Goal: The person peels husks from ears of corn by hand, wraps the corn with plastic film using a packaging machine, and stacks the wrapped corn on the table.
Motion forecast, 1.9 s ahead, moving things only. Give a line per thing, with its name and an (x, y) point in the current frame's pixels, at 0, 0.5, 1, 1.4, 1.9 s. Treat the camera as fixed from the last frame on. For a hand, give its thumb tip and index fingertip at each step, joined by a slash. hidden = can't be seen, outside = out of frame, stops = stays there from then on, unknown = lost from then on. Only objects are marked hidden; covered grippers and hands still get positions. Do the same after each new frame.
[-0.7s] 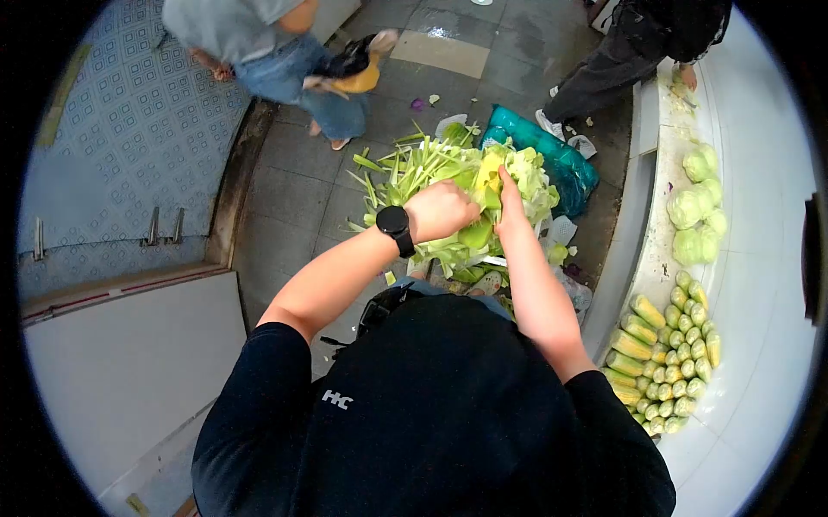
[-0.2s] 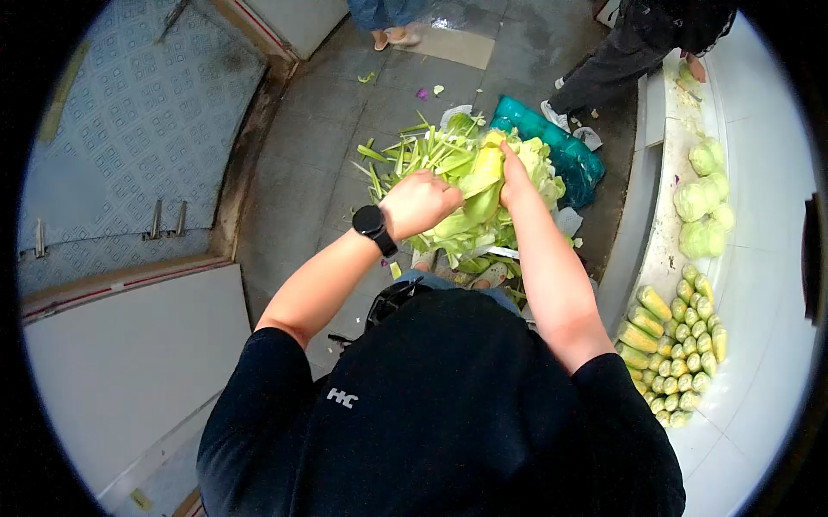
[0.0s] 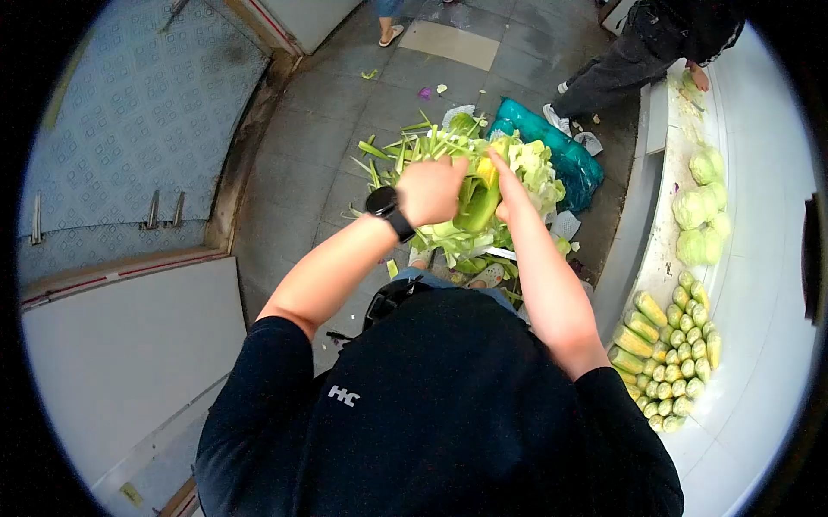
ear of corn: (485, 178) (500, 182) (565, 192) (519, 206) (516, 196)
green corn husk: (472, 207) (485, 206) (459, 151) stops
left hand: (450, 188)/(452, 172) (468, 194)/(468, 193) (432, 184)/(426, 176) (521, 176)/(504, 171) (485, 169)/(487, 162)
right hand: (491, 146)/(475, 154) (507, 150)/(507, 154) (580, 167)/(567, 167) (549, 181)/(520, 176) (530, 174)/(516, 169)

